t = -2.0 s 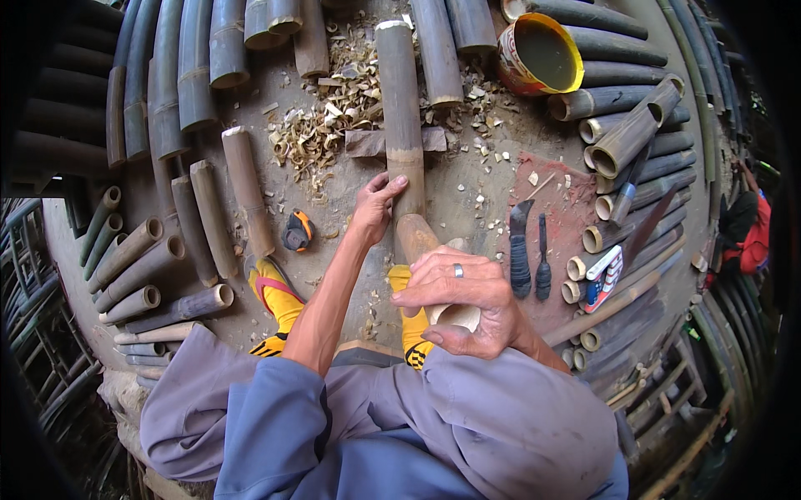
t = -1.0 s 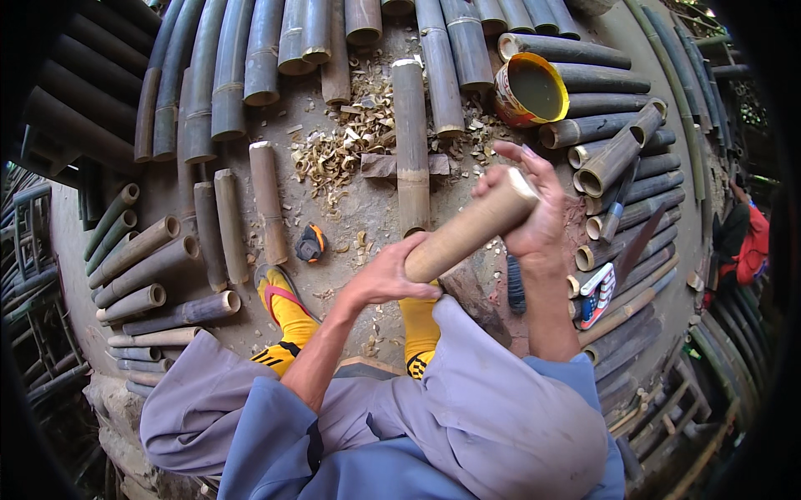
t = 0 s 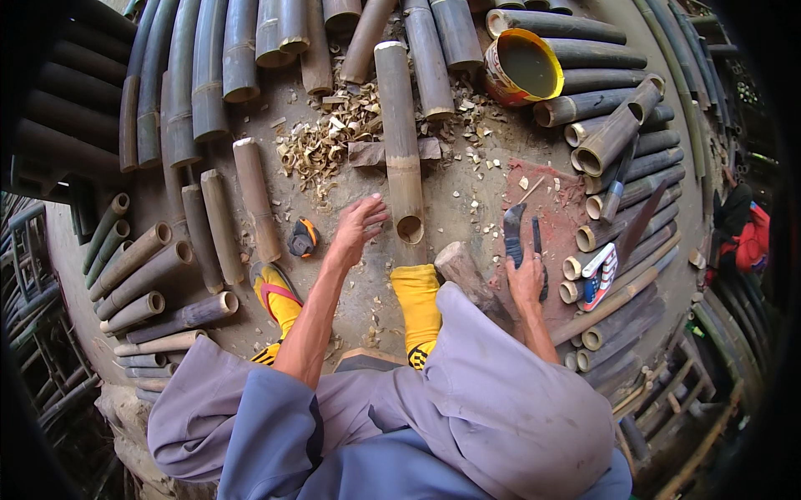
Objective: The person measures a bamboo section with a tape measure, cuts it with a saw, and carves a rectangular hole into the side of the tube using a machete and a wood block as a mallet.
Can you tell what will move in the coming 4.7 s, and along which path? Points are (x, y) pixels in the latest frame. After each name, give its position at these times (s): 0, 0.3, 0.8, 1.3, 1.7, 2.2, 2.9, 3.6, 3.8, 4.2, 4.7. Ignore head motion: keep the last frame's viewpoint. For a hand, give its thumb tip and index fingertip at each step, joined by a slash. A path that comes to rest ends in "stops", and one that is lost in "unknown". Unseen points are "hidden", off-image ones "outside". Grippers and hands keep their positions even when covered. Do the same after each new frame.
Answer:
curved carving knife with black wrapped handle: (514, 240) (517, 238) (543, 121) (448, 249) (449, 257) (438, 269) (458, 211) (403, 232) (353, 240) (354, 272) (381, 284)
left hand: (375, 195)/(381, 199) (395, 190)/(403, 190) (380, 212)/(374, 200) (443, 236)/(465, 238) (443, 249)/(461, 256) (443, 260)/(449, 274) (418, 223)/(437, 213) (368, 279)/(362, 250) (324, 259)/(321, 236) (337, 306)/(338, 283) (372, 320)/(361, 298)
right hand: (510, 263)/(526, 246) (511, 263)/(526, 238) (535, 126)/(548, 105) (483, 253)/(454, 237) (473, 275)/(443, 246) (449, 295)/(445, 262) (450, 232)/(433, 215) (397, 265)/(381, 228) (359, 266)/(355, 236) (363, 274)/(351, 266) (380, 292)/(372, 292)

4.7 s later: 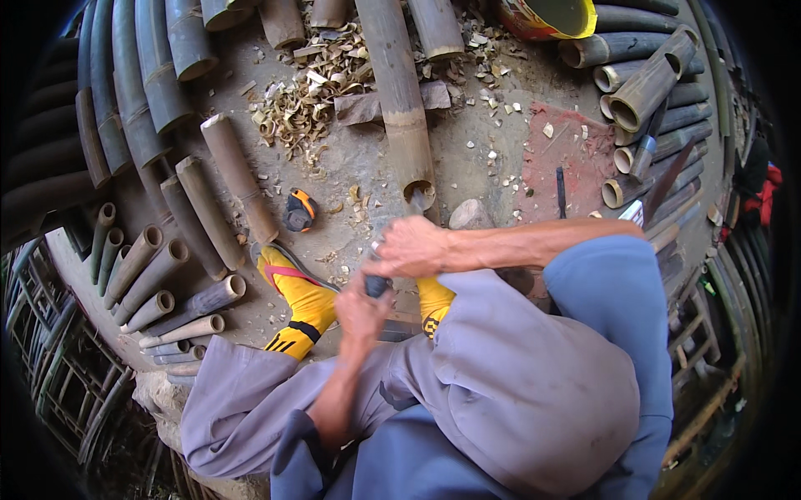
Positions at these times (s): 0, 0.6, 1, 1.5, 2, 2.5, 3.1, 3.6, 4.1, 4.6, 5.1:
short tan bamboo tube: (330, 11) (330, 11) (330, 11) outside (440, 101) (432, 174) (428, 243) (479, 218) (493, 202) (478, 211) (471, 207)
curved carving knife with black wrapped handle: (390, 254) (360, 204) (512, 157) (536, 161) (538, 197) stops
wood block mallet: (479, 225) (479, 225) (479, 225) (479, 225) (479, 225) (479, 225) (479, 225) (479, 225) (577, 243) (645, 293) (627, 288)
left hand: (385, 289)/(371, 268) (324, 217)/(319, 203) (421, 194)/(411, 147) outside (451, 150)/(475, 134) (462, 228)/(445, 148) (444, 260)/(435, 195) (539, 224)/(535, 191) (559, 209)/(560, 183) (541, 216)/(539, 185) (527, 208)/(529, 180)
right hand: (390, 262)/(382, 262) (374, 215)/(366, 175) (468, 185)/(481, 154) (525, 184)/(547, 166) (470, 207)/(447, 165) (431, 211)/(430, 171) (520, 396)/(536, 387) (529, 241)/(542, 211) (548, 311)/(600, 266) (592, 364)/(676, 310) (565, 365)/(658, 310)

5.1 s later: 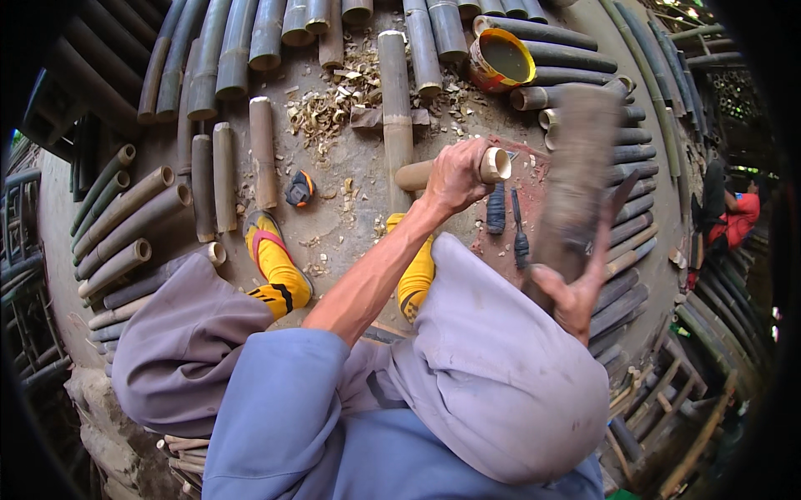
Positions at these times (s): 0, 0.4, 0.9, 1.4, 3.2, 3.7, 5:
short tan bamboo tube: (451, 171) (458, 174) (450, 171) (445, 180) (432, 208) (473, 259) (532, 176)
wood block mallet: (573, 194) (536, 192) (530, 188) (497, 233) hidden hidden (466, 229)
left hand: (493, 182)/(492, 152) (498, 181)/(498, 153) (490, 181)/(485, 157) (466, 184)/(464, 156) (445, 193)/(435, 185) (477, 221)/(473, 192) (398, 90)/(408, 104)
right hand: (540, 266)/(604, 199) (506, 255)/(556, 201) (504, 261)/(557, 198) (480, 284)/(518, 252) (422, 155)/(425, 177) (472, 160)/(469, 183) (413, 149)/(425, 132)

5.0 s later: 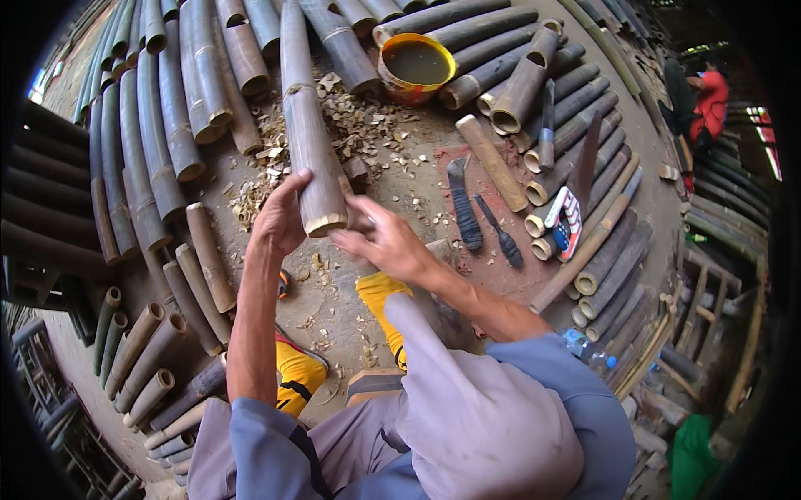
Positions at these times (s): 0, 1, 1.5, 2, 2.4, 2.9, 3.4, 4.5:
long gray bamboo pole: (305, 119) (323, 175) (378, 207) (373, 214) (375, 207) (380, 199) (374, 197) (377, 204)
steel machete: (548, 125) (530, 126) (370, 232) (362, 243) (365, 236) (393, 215) (374, 204) (350, 258)
left hand: (303, 172)/(324, 173) (351, 338)/(322, 310) (324, 329)/(303, 302) (316, 332)/(296, 309) (323, 331)/(302, 316) (330, 332)/(309, 316) (333, 332)/(311, 317) (333, 337)/(310, 323)
right hand: (343, 228)/(351, 195) (521, 166)/(525, 162) (408, 259)/(415, 260) (402, 266)/(412, 271) (409, 255)/(416, 262) (413, 255)/(420, 258) (409, 239)/(417, 243) (389, 269)/(398, 266)

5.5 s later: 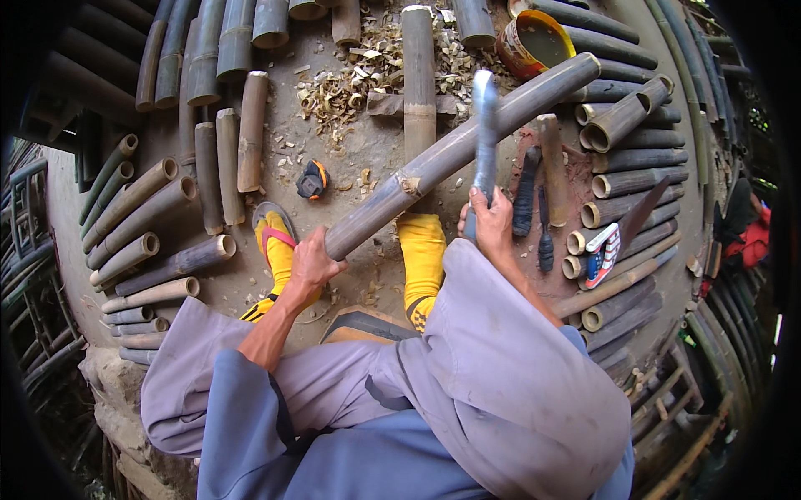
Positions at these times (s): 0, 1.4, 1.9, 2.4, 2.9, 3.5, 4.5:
long gray bamboo pole: (462, 145) (461, 149) (463, 149) (462, 148) (460, 143) (456, 143) (359, 152)
steel machete: (483, 152) (433, 179) (439, 179) (445, 161) (471, 155) (384, 213) (338, 201)
left hand: (342, 262)/(326, 239) (343, 263)/(326, 239) (339, 260)/(323, 236) (342, 261)/(325, 235) (344, 266)/(329, 237) (348, 273)/(331, 239) (339, 342)/(315, 315)
right hand: (454, 203)/(457, 212) (441, 231)/(450, 238) (457, 208)/(457, 217) (440, 220)/(447, 228) (461, 205)/(465, 214) (424, 267)/(418, 244) (406, 250)/(384, 222)

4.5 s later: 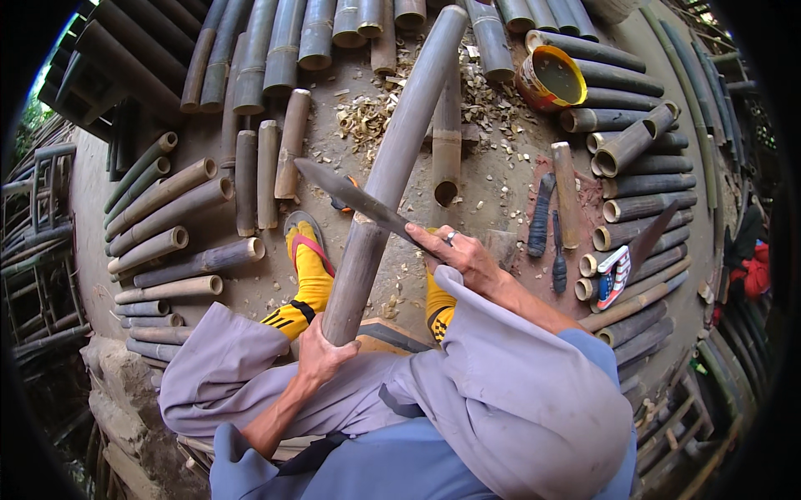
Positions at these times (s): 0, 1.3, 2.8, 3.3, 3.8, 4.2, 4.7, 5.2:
long gray bamboo pole: (392, 169) (365, 194) (371, 197) (374, 191) (373, 193) (370, 189) (372, 197) (377, 198)
steel machete: (372, 207) (349, 232) (353, 261) (363, 207) (344, 271) (395, 155) (335, 298) (394, 168)
left hand: (359, 344)/(337, 318) (354, 349)/(331, 329) (358, 345)/(351, 324) (350, 342)/(354, 331) (358, 338)/(348, 320) (351, 330)/(345, 315) (358, 335)/(352, 324) (354, 338)/(356, 329)
right hand: (430, 259)/(413, 228) (420, 247)/(388, 223) (423, 264)/(390, 245) (423, 253)/(392, 227) (428, 252)/(389, 232) (425, 226)/(397, 201) (422, 249)/(391, 225) (429, 247)/(390, 230)

